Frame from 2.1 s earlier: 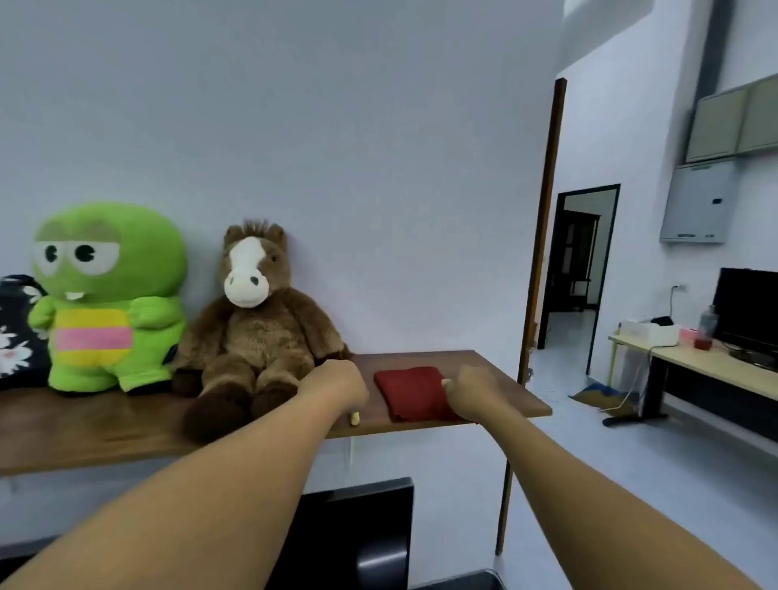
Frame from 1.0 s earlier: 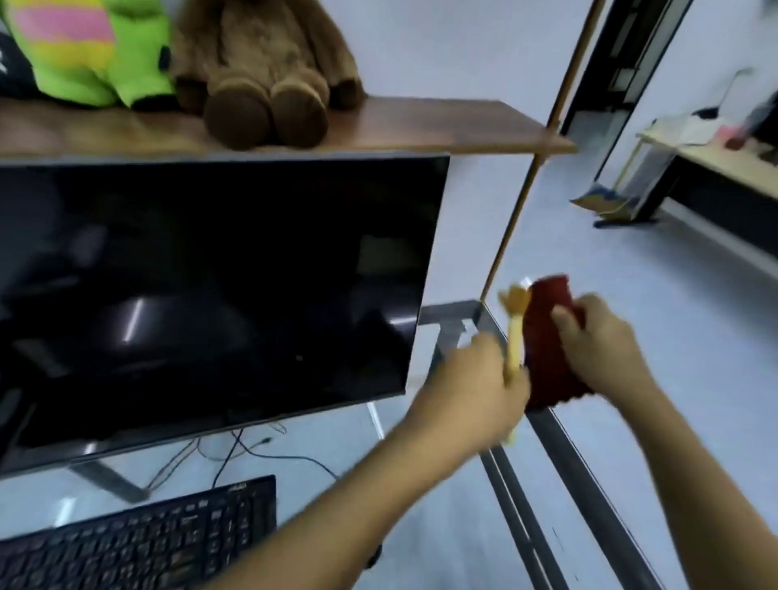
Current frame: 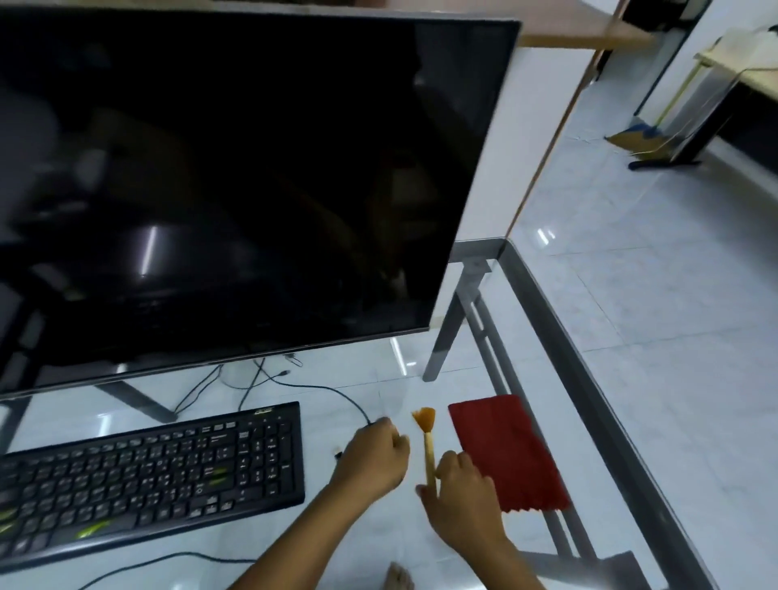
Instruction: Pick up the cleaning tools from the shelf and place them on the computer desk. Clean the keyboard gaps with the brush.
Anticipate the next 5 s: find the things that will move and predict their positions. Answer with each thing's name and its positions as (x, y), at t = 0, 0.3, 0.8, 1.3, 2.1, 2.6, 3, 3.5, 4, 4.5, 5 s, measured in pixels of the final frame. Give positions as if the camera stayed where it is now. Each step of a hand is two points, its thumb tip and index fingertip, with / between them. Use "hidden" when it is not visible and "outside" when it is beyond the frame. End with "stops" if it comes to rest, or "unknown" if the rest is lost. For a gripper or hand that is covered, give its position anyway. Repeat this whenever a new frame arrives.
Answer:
small yellow-handled brush: (429, 455) (351, 394) (70, 435) outside outside (14, 447) outside (7, 474) (63, 468) (115, 457) (129, 517)
left hand: (403, 429)/(397, 441) (246, 398)/(248, 393) outside/(4, 425) outside/(0, 445) outside outside outside outside/(7, 444) (5, 472)/(19, 441) (67, 474)/(98, 433) (78, 469)/(102, 432)
right hand: (420, 474)/(439, 463) (368, 408)/(377, 415) (85, 418)/(69, 423) outside outside (17, 440)/(10, 451) (9, 512)/outside (20, 457)/(14, 466) (83, 453)/(68, 463) (130, 443)/(120, 446) (144, 495)/(133, 502)

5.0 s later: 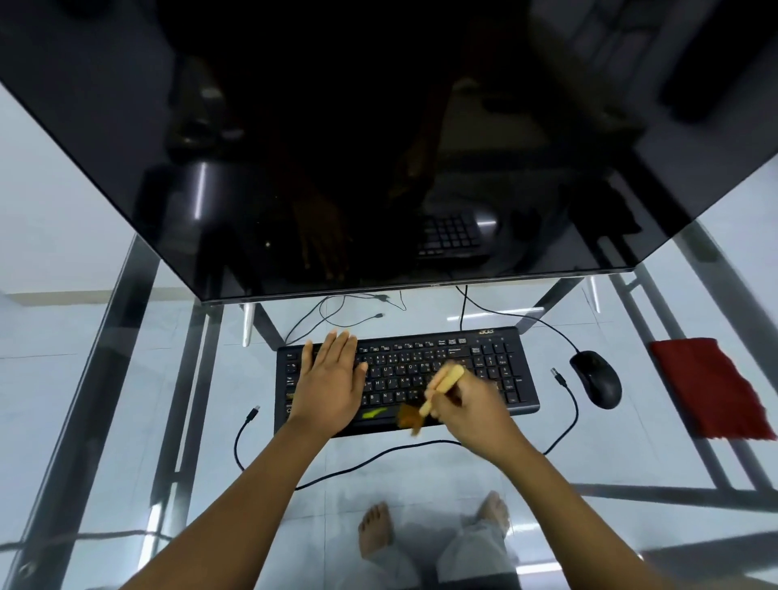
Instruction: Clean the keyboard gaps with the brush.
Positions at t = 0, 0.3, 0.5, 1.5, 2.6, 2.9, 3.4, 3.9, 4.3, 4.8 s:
small yellow-handled brush: (429, 403) (451, 376) (446, 348) (538, 355) (536, 377) (509, 399) (534, 347) (521, 346) (557, 347) (550, 360)
left hand: (361, 362)/(352, 337) (384, 364)/(373, 332) (399, 365)/(386, 333) (450, 369)/(437, 332) (449, 369)/(439, 327) (447, 365)/(436, 330) (445, 365)/(436, 327) (433, 356)/(436, 327) stops
right hand: (436, 387)/(433, 391) (454, 367)/(451, 374) (452, 340)/(449, 344) (545, 358)/(537, 356) (547, 370)/(539, 374) (516, 389)/(510, 393) (540, 338)/(537, 343) (531, 337)/(528, 343) (555, 338)/(552, 347) (549, 347)/(548, 358)

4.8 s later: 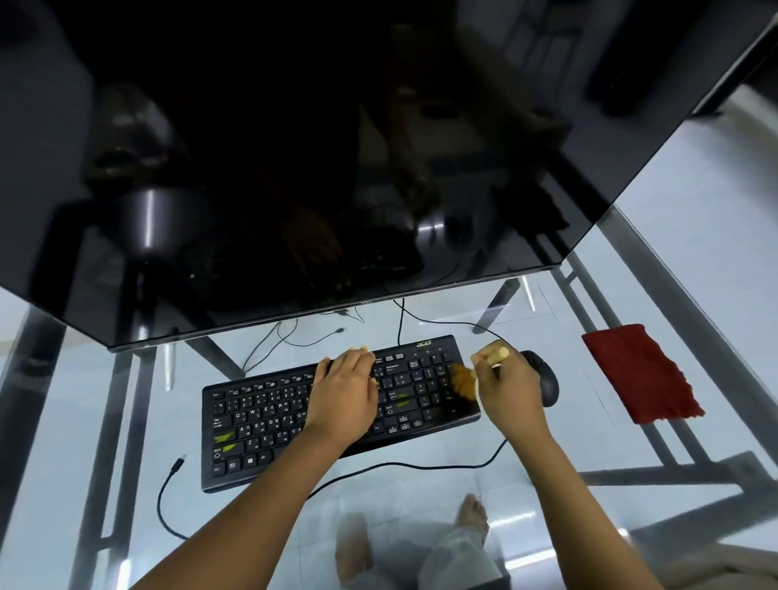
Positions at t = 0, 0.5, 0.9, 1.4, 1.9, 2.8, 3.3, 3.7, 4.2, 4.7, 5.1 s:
small yellow-handled brush: (480, 367) (481, 364) (452, 384) (408, 368) (373, 415) (322, 357) (289, 393) (227, 461) (254, 390) (210, 390) (229, 380)
left hand: (372, 376)/(372, 351) (369, 377)/(372, 349) (366, 379)/(371, 346) (366, 385)/(353, 344) (267, 396)/(252, 363) (269, 474)/(197, 403) (267, 478)/(191, 402) (260, 483)/(190, 405) (255, 473)/(187, 403) stops
right hand: (479, 354)/(478, 366) (480, 353)/(479, 363) (455, 362)/(451, 372) (417, 359)/(411, 365) (382, 393)/(379, 401) (328, 356)/(320, 365) (289, 390)/(282, 397) (230, 450)/(222, 461) (256, 373)/(256, 381) (210, 377)/(211, 386) (231, 371)/(218, 381)

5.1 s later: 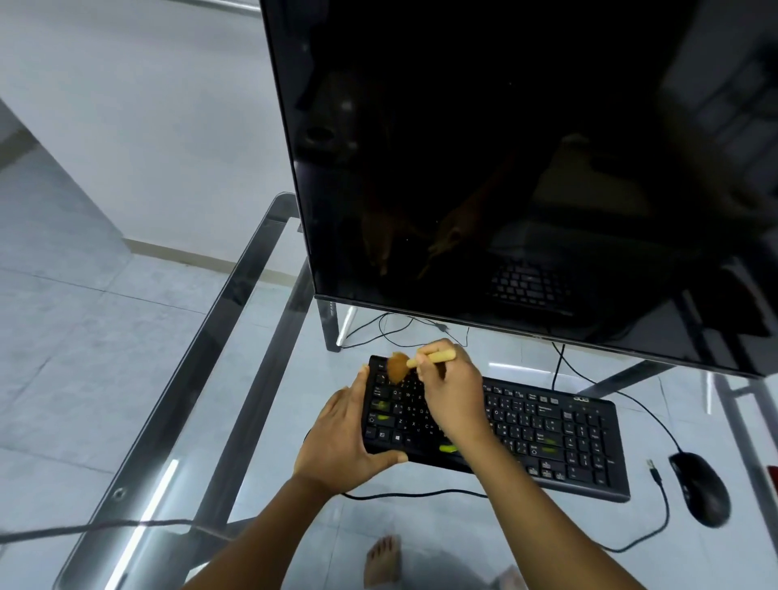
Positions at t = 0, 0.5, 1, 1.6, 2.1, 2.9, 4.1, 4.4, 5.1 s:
small yellow-handled brush: (419, 361) (458, 373) (487, 382) (459, 408) (405, 360) (453, 399) (537, 396) (522, 403) (659, 430)
left hand: (412, 452)/(366, 362) (411, 453)/(367, 362) (412, 454)/(369, 363) (410, 453)/(367, 363) (412, 452)/(367, 364) (411, 453)/(368, 362) (488, 463)/(466, 367) (491, 463)/(468, 368) (572, 479)/(539, 379)
right hand: (420, 354)/(413, 359) (460, 371)/(454, 375) (486, 379)/(479, 381) (461, 399)/(457, 404) (408, 352)/(405, 360) (464, 393)/(458, 396) (543, 388)/(537, 392) (532, 393)/(527, 397) (663, 435)/(659, 434)

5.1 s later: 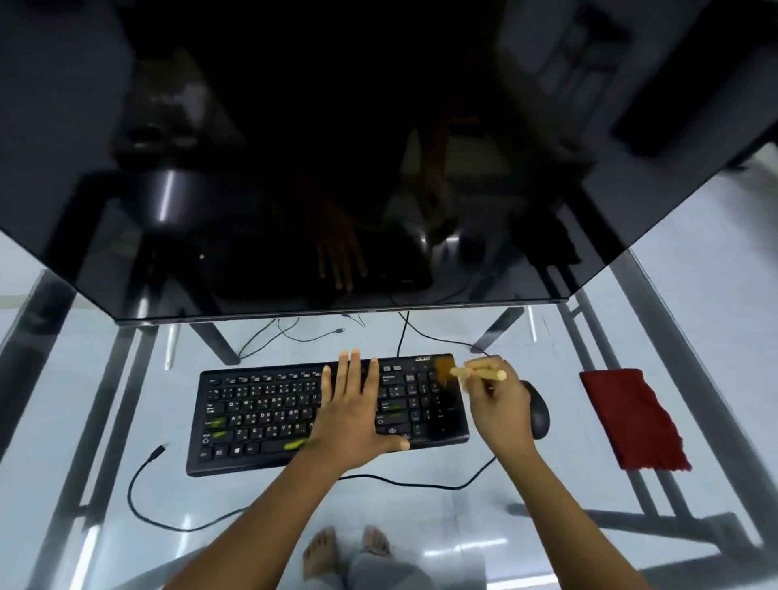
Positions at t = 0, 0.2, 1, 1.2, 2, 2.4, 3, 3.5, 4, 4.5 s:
small yellow-handled brush: (468, 372) (481, 369) (478, 387) (444, 416) (419, 376) (443, 358) (460, 382) (477, 399) (451, 362) (366, 365)
left hand: (411, 436)/(373, 351) (408, 441)/(364, 355) (408, 442)/(359, 359) (406, 442)/(358, 359) (404, 441)/(358, 361) (408, 444)/(356, 360) (408, 444)/(356, 360) (409, 444)/(356, 362) (383, 423)/(336, 354) (237, 443)/(177, 412)
right hand: (474, 375)/(465, 377) (483, 371)/(477, 372) (483, 379)/(479, 386) (450, 399)/(446, 406) (429, 369)/(423, 372) (445, 356)/(440, 357) (466, 379)/(462, 381) (476, 388)/(477, 398) (454, 360)/(446, 363) (369, 362)/(362, 374)

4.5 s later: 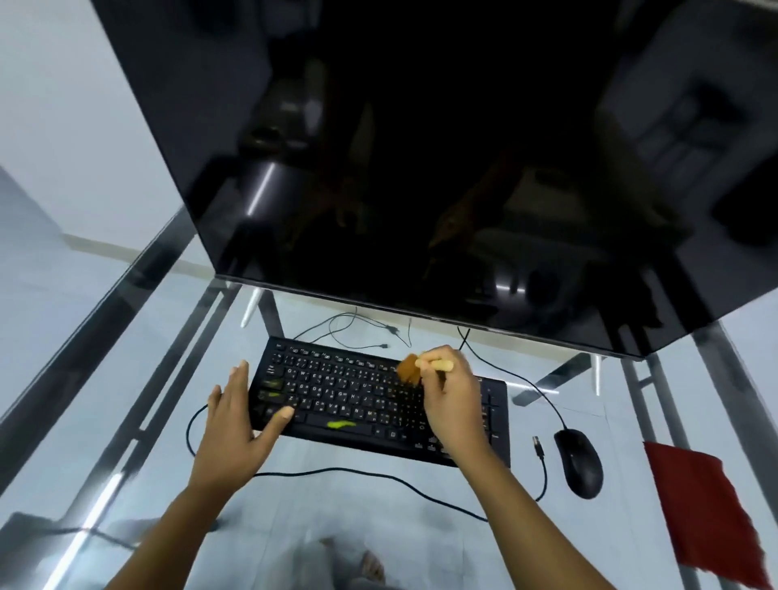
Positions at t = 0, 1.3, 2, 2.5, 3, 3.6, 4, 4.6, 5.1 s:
small yellow-handled brush: (424, 365) (312, 325) (329, 352) (310, 404) (342, 399) (348, 344) (371, 390) (427, 408) (411, 384)
left hand: (289, 405)/(246, 363) (303, 420)/(252, 362) (302, 421)/(247, 360) (308, 429)/(249, 362) (310, 429)/(257, 365) (309, 432)/(258, 368) (308, 432)/(257, 367) (389, 453)/(354, 372) (398, 438)/(354, 358)
right hand: (427, 362)/(418, 372) (311, 316)/(308, 324) (334, 347)/(327, 349) (319, 386)/(310, 390) (350, 384)/(345, 385) (352, 339)/(347, 340) (384, 379)/(378, 379) (433, 394)/(431, 399) (413, 369)/(411, 376)

